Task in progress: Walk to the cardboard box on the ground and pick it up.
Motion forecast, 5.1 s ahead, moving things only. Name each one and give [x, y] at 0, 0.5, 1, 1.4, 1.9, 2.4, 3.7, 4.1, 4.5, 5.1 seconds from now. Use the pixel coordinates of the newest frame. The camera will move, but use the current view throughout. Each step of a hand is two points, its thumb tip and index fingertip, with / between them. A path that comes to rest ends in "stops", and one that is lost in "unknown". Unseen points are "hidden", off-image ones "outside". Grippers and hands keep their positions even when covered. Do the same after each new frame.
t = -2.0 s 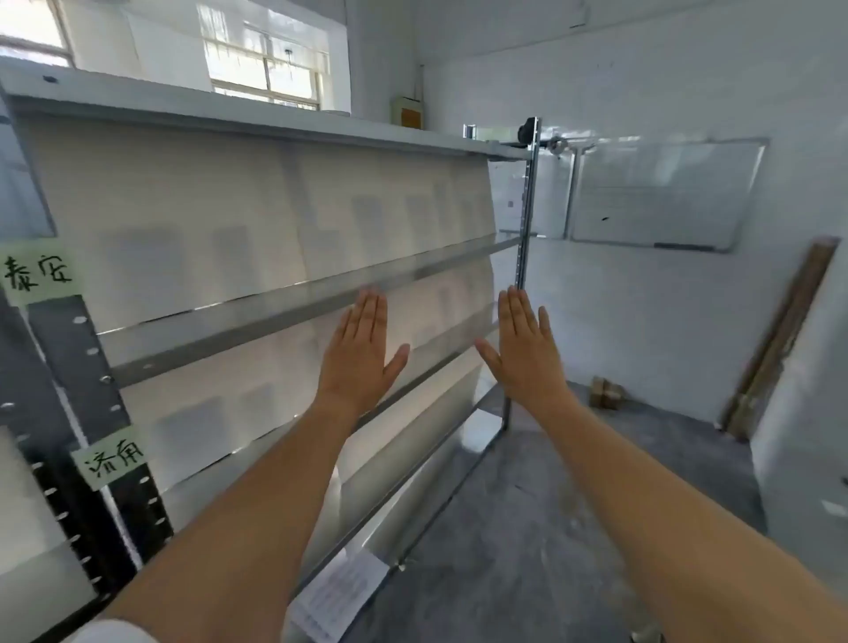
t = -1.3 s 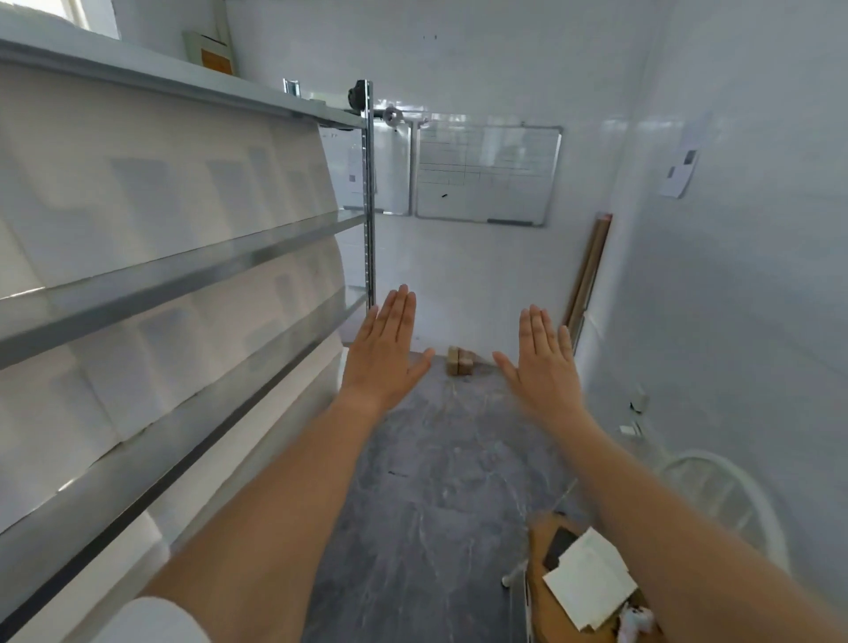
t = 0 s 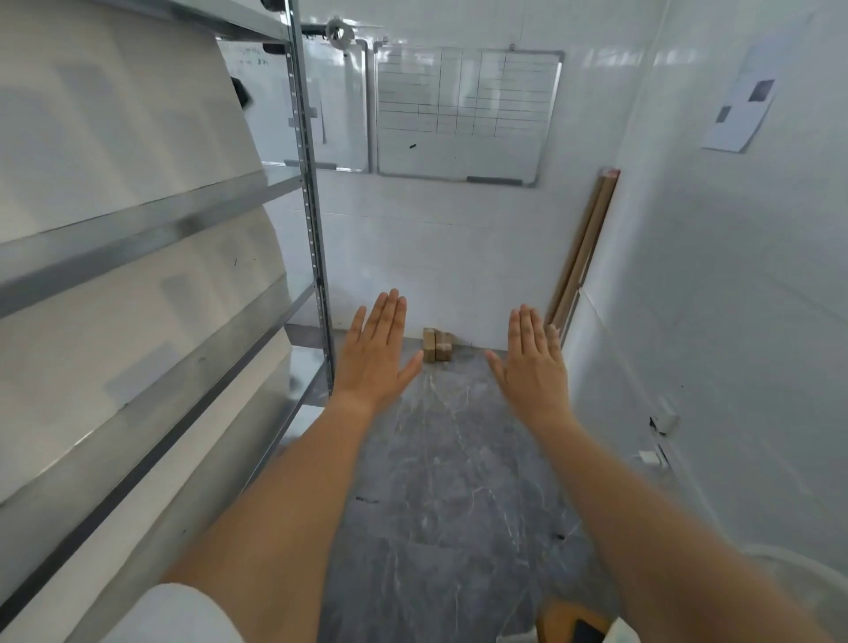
left hand: [421, 348]/[397, 294] [422, 292]/[404, 257] [403, 258]/[391, 231] [420, 239]/[411, 218] [427, 228]/[416, 210] [420, 225]/[413, 212] [423, 243]/[419, 240] [414, 287]/[410, 287] [416, 331]/[417, 334] [423, 326]/[425, 334]
right hand: [488, 341]/[519, 319] [470, 298]/[496, 276] [445, 262]/[465, 259] [451, 238]/[466, 240] [456, 232]/[470, 221] [445, 224]/[459, 224] [443, 250]/[446, 249] [439, 294]/[441, 296] [434, 329]/[436, 331] [433, 327]/[436, 328]

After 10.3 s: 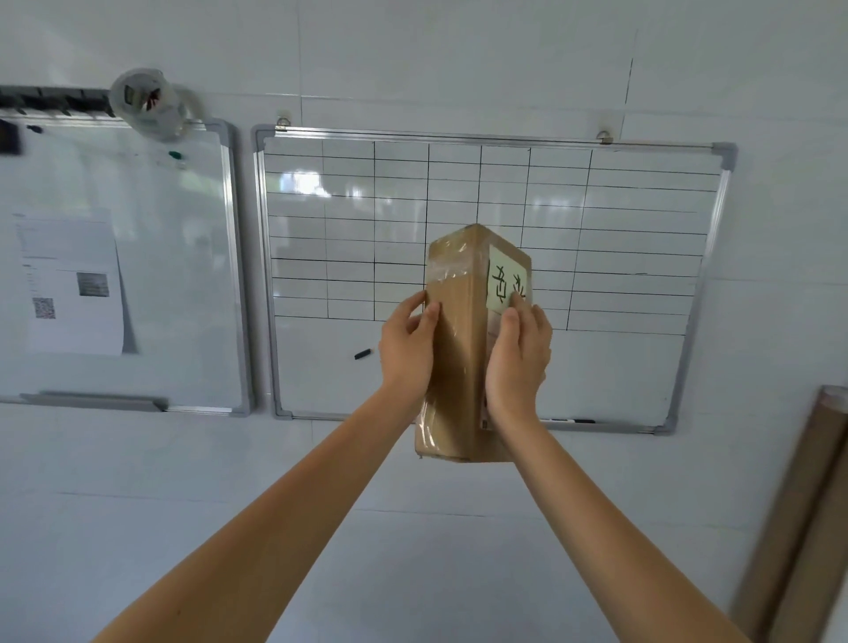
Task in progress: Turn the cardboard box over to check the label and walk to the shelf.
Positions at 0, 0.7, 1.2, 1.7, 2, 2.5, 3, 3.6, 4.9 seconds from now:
long cardboard box with green note and shipping label: [468, 345] [469, 365] [445, 396] [465, 350] [448, 354] [451, 364] [447, 316] [489, 326] [399, 401]
left hand: [436, 296]/[426, 292] [439, 329]/[443, 323] [432, 341]/[442, 364] [398, 361]/[402, 374] [382, 347]/[379, 359] [373, 309]/[369, 324] [425, 315]/[417, 303] [452, 312]/[440, 291] [357, 375]/[359, 350]
right hand: [514, 310]/[510, 290] [491, 314]/[479, 325] [492, 309]/[492, 317] [526, 316]/[535, 330] [519, 339]/[518, 347] [521, 345]/[513, 352] [497, 349]/[492, 362] [527, 315]/[506, 309] [430, 379]/[420, 367]

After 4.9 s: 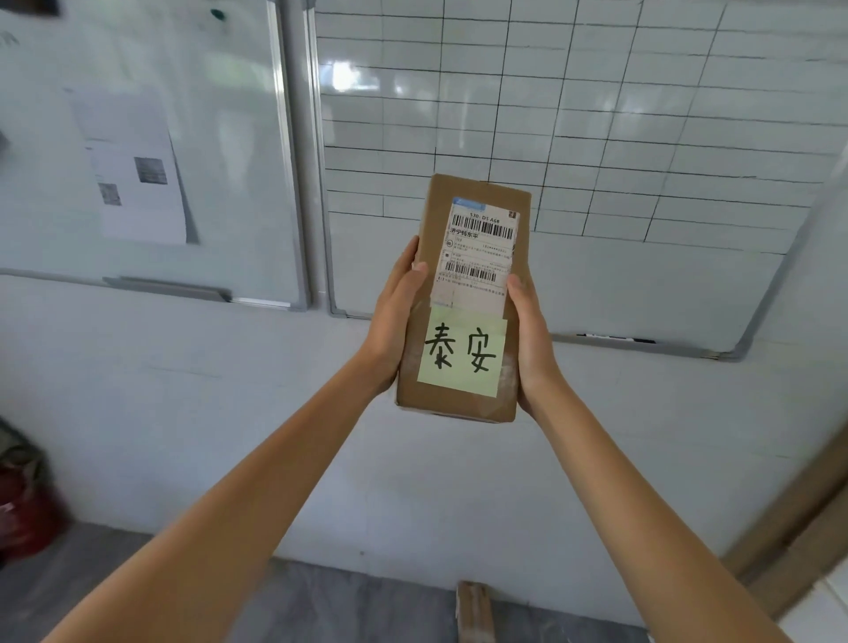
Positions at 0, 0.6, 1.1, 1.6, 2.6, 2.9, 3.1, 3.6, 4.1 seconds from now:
long cardboard box with green note and shipping label: [468, 298] [348, 355] [247, 469] outside hidden hidden hidden hidden hidden
left hand: [428, 267]/[427, 244] [313, 336]/[294, 307] [202, 468]/[120, 436] unknown
right hand: [504, 277]/[491, 266] [378, 328]/[357, 321] [282, 414]/[242, 415] outside unknown

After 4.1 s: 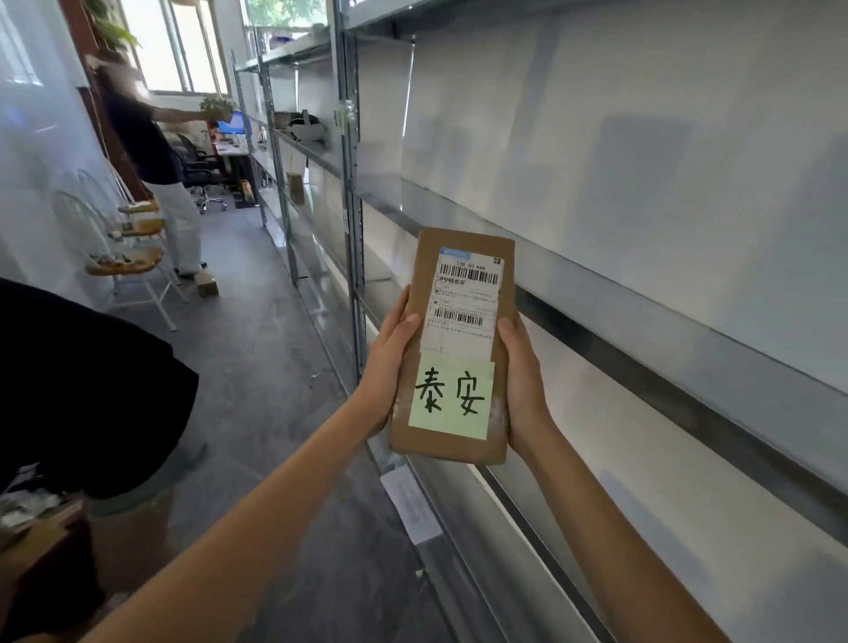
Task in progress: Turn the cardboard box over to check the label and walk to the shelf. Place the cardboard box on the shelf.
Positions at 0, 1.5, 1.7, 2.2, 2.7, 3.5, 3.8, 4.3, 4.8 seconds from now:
long cardboard box with green note and shipping label: [456, 346] [333, 237] [339, 216] [344, 204] [341, 199] [352, 182] [363, 157] [370, 167] [380, 172]
left hand: [420, 319]/[416, 292] [310, 210]/[312, 203] [314, 193]/[317, 184] [320, 182]/[329, 175] [322, 178]/[338, 174] [334, 167]/[353, 166] [335, 165]/[353, 172] [356, 145]/[365, 160] [370, 153]/[371, 157]
right hand: [494, 318]/[486, 305] [344, 212]/[345, 208] [348, 193]/[350, 190] [350, 187]/[359, 185] [344, 181]/[360, 186] [361, 151]/[387, 155] [374, 131]/[407, 143] [376, 153]/[405, 162] [391, 164]/[411, 181]

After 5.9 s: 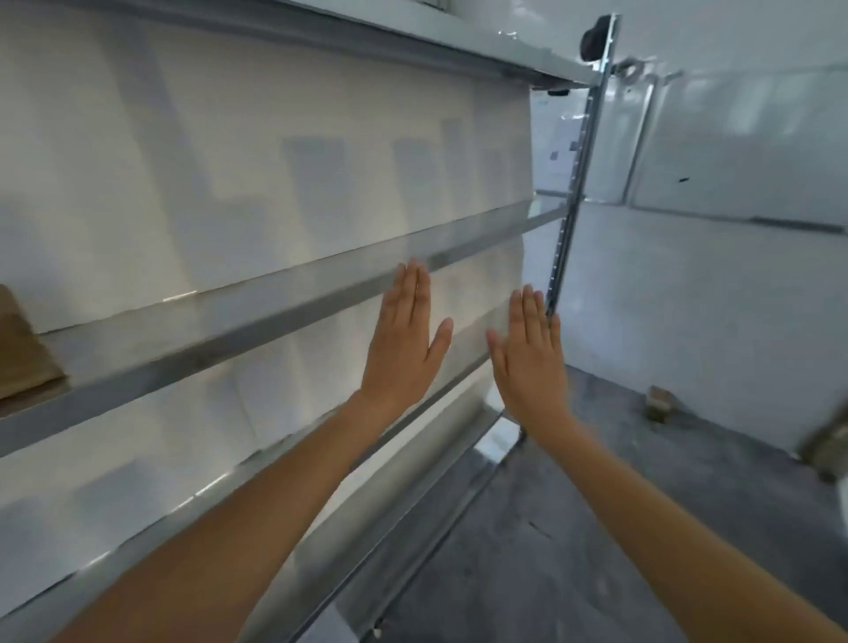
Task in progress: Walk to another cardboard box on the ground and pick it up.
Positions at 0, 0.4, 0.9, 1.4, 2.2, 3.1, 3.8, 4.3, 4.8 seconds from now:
left hand: [447, 316]/[416, 266] [647, 363]/[617, 312] [634, 342]/[618, 303] [674, 330]/[663, 298] [707, 290]/[695, 266] [715, 266]/[702, 258] [708, 263]/[697, 257] [700, 288]/[688, 283] [677, 330]/[667, 327]
right hand: [490, 329]/[517, 301] [702, 387]/[742, 363] [699, 376]/[738, 361] [713, 348]/[749, 338] [741, 293]/[769, 291] [749, 282]/[768, 282] [730, 281]/[745, 278] [720, 294]/[727, 300] [703, 344]/[707, 345]

